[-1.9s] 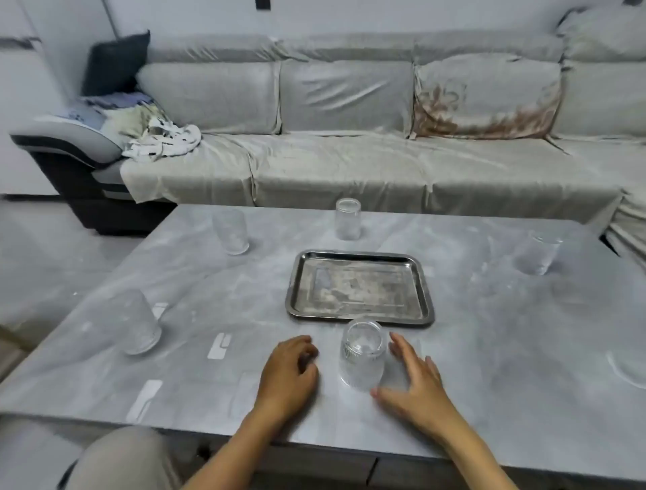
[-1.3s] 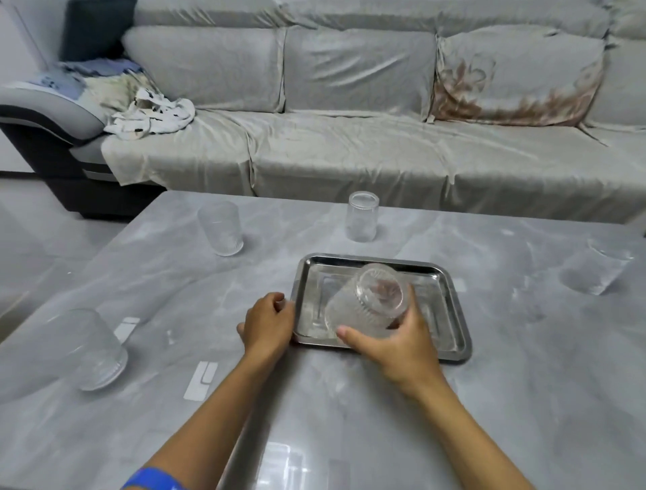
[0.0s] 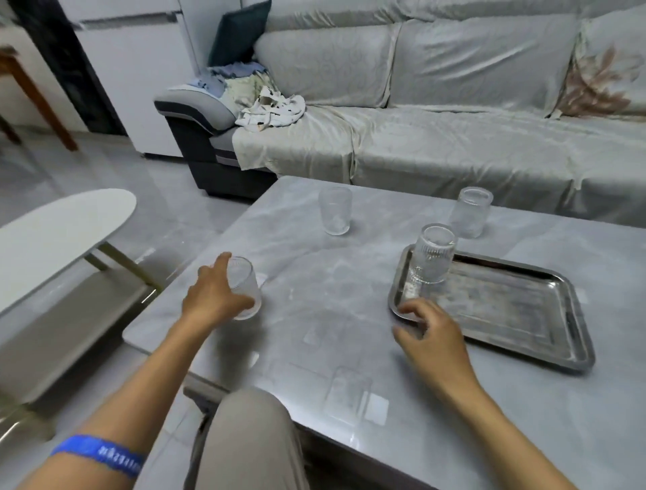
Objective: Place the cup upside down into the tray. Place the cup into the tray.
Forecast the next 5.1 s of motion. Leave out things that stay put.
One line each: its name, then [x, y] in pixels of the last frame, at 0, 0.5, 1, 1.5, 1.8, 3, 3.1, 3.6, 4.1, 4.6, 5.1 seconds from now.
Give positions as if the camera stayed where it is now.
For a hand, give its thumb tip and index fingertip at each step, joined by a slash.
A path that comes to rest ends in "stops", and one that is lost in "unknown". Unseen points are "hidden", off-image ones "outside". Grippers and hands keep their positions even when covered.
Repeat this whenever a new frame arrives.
clear ribbed glass cup: [240, 287] [470, 273] [490, 260] [482, 260] stops
clear ribbed glass cup: [335, 210] [335, 210] [335, 210] [335, 210] [338, 209] [542, 277] [533, 276] [529, 273] [536, 268] stops
clear ribbed glass cup: [470, 212] [470, 212] [470, 212] [470, 212] [470, 212] [470, 212] [470, 212] [470, 212] [477, 211] [488, 193] [437, 252]
left hand: [258, 302]/[231, 258] [468, 310]/[451, 246] [403, 285]/[404, 284] [386, 259]/[380, 251] [343, 220]/[334, 207] [406, 293]/[415, 283] [406, 293]/[416, 284] [406, 282]/[414, 268] [481, 210]/[474, 182] [507, 199]/[476, 179] [464, 261]/[431, 227]
right hand: [394, 332]/[395, 312] [481, 254]/[445, 255] [466, 265]/[503, 242] [462, 282]/[516, 255] [451, 312]/[471, 280] [517, 281]/[560, 260] [511, 278]/[553, 257] [502, 285]/[555, 258] [504, 299]/[529, 257] [507, 320]/[515, 280] [479, 342]/[488, 308]

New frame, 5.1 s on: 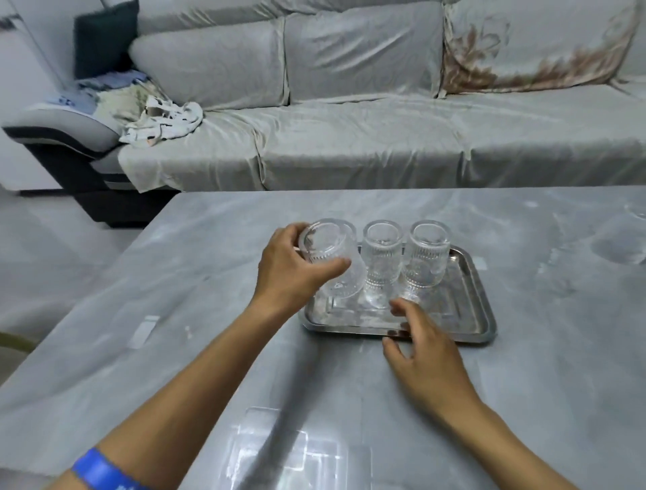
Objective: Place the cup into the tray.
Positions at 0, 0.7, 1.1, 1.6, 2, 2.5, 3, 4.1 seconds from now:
clear ribbed glass cup: [329, 255] [338, 285] stops
clear ribbed glass cup: hidden hidden outside outside [587, 290] [395, 278] [382, 289] [384, 292]
left hand: [351, 262]/[317, 230] [363, 283]/[321, 241] [561, 258]/[536, 194] [613, 312]/[583, 246] [406, 279]/[400, 242] [337, 288]/[341, 267] [334, 289]/[339, 269] [467, 233]/[467, 197]
right hand: [387, 342]/[390, 303] [391, 352]/[388, 311] [640, 287]/outside outside [564, 316]/[599, 273] [381, 282]/[398, 244] [368, 296]/[384, 260] [619, 222]/outside

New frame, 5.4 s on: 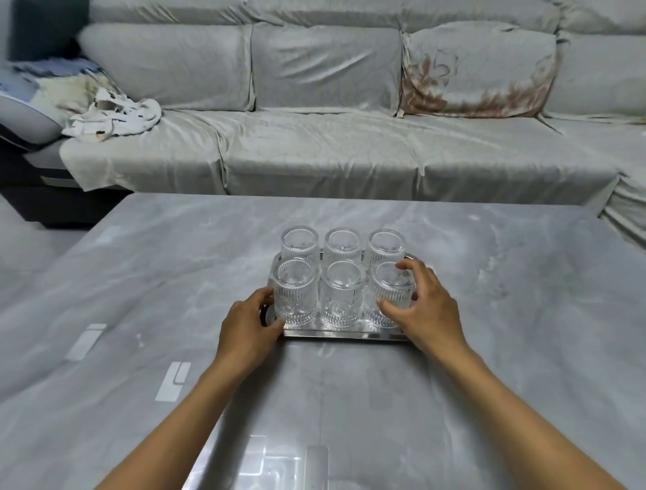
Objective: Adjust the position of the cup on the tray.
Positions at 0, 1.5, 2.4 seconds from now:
left hand: [283, 319]/[278, 291] [343, 271]/[345, 237] [269, 306]/[278, 304]
right hand: [376, 304]/[394, 266] [347, 274]/[345, 239] [431, 307]/[431, 306]

